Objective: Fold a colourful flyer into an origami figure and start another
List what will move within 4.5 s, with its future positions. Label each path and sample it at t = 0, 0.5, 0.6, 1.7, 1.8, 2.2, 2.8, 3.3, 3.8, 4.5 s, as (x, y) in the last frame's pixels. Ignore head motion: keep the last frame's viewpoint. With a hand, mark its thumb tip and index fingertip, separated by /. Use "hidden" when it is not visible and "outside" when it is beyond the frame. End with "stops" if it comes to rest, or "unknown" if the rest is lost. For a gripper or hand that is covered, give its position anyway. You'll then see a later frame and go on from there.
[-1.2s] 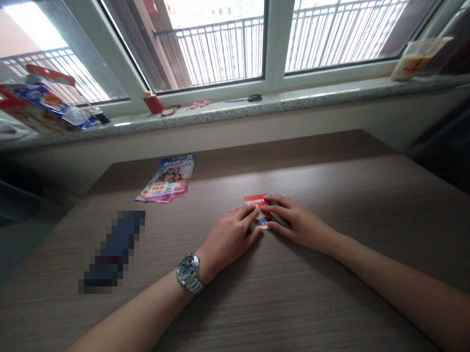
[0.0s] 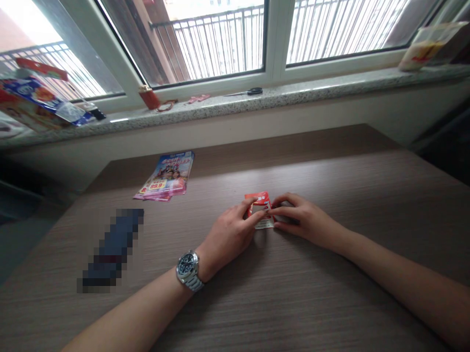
left hand: (252, 225)/(267, 214) (239, 211)/(250, 203) (239, 214)/(253, 205) (256, 225)/(260, 213) (256, 226)/(261, 214) (262, 235)/(268, 217) (268, 245)/(277, 226) (269, 249)/(279, 228) (270, 248)/(278, 225) (268, 248)/(276, 225)
right hand: (276, 224)/(267, 216) (277, 224)/(269, 216) (277, 224)/(268, 215) (280, 227)/(269, 216) (281, 224)/(268, 217) (285, 220)/(275, 220) (281, 213)/(273, 208) (274, 210)/(272, 205) (276, 209)/(271, 204) (282, 224)/(266, 214)

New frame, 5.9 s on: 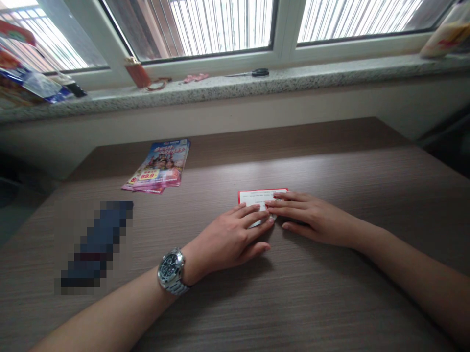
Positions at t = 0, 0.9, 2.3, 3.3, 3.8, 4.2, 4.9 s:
left hand: (269, 248)/(277, 224) (269, 247)/(277, 222) (264, 247)/(272, 230) (265, 254)/(273, 227) (260, 257)/(274, 229) stops

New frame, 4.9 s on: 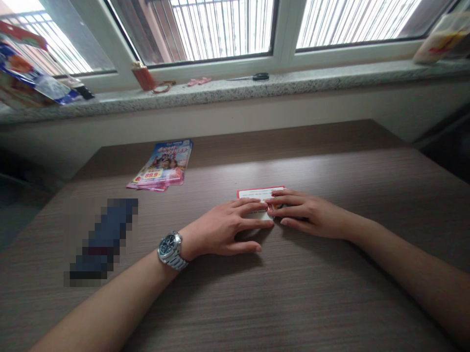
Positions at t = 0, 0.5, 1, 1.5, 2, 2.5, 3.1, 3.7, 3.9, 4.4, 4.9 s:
left hand: (261, 251)/(274, 226) (261, 250)/(274, 224) (261, 250)/(274, 226) (263, 253)/(274, 225) (262, 252)/(275, 226) (263, 252)/(276, 227) (262, 253)/(276, 227) (262, 255)/(274, 227) (261, 255)/(275, 225) (261, 258)/(274, 230) (260, 239)/(271, 210)
right hand: (284, 223)/(268, 216) (284, 223)/(269, 216) (284, 224)/(268, 216) (280, 221)/(268, 214) (274, 218)/(275, 218) (285, 197)/(287, 198) (289, 195)/(289, 196) (281, 212)/(275, 210) (282, 213)/(277, 214) (282, 212)/(277, 214) (282, 217)/(275, 216)

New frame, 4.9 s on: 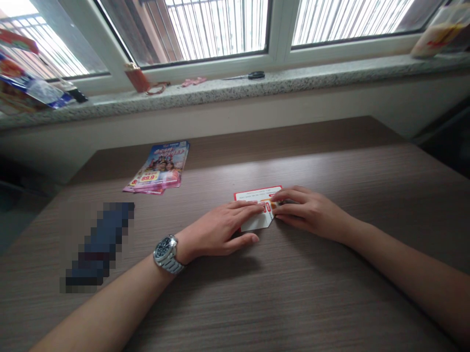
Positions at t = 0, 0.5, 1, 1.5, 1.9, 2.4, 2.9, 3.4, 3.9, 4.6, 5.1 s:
left hand: (259, 241)/(269, 211) (258, 240)/(272, 213) (258, 240)/(273, 214) (258, 240)/(272, 216) (257, 240)/(272, 216) (257, 240)/(273, 217) (257, 250)/(272, 229) (257, 251)/(271, 231) (257, 243)/(269, 226) (252, 229)/(262, 225) (251, 220)/(258, 211)
right hand: (281, 217)/(273, 216) (282, 237)/(268, 230) (281, 240)/(267, 235) (280, 238)/(265, 231) (282, 239)/(268, 236) (283, 239)/(268, 235) (285, 215)/(271, 214) (283, 217)/(269, 214) (282, 220)/(266, 215) (280, 223)/(265, 215) (281, 235)/(263, 225)

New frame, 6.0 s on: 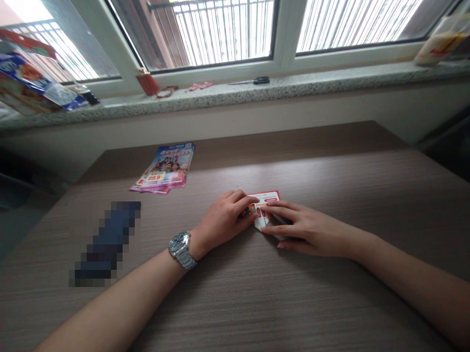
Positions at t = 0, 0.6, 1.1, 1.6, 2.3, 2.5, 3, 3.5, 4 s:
left hand: (255, 215)/(259, 204) (257, 214)/(260, 201) (257, 214)/(259, 200) (257, 220)/(264, 211) (262, 233)/(270, 214) (263, 234)/(271, 213) (262, 234)/(270, 214) (263, 240)/(270, 214) (263, 243)/(272, 213)
right hand: (282, 246)/(262, 233) (279, 244)/(260, 230) (279, 243)/(259, 230) (284, 235)/(265, 224) (284, 232)/(267, 219) (282, 229)/(265, 213) (286, 234)/(269, 224) (285, 237)/(269, 225) (282, 222)/(266, 213)

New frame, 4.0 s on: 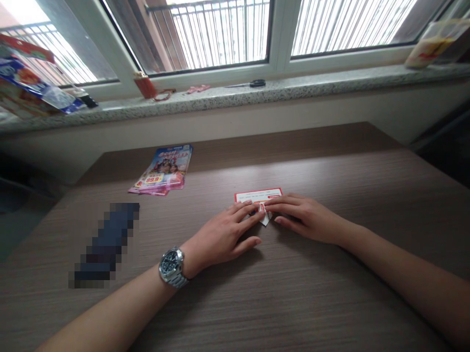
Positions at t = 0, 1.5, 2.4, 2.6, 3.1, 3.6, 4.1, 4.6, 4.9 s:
left hand: (260, 242)/(268, 214) (261, 235)/(267, 211) (259, 234)/(267, 213) (258, 234)/(267, 212) (256, 237)/(267, 213) (255, 240)/(267, 219) (253, 239)/(266, 219) (254, 240)/(266, 218) (252, 236)/(265, 219)
right hand: (279, 221)/(263, 213) (278, 219)/(268, 212) (281, 235)/(263, 221) (283, 238)/(264, 223) stops

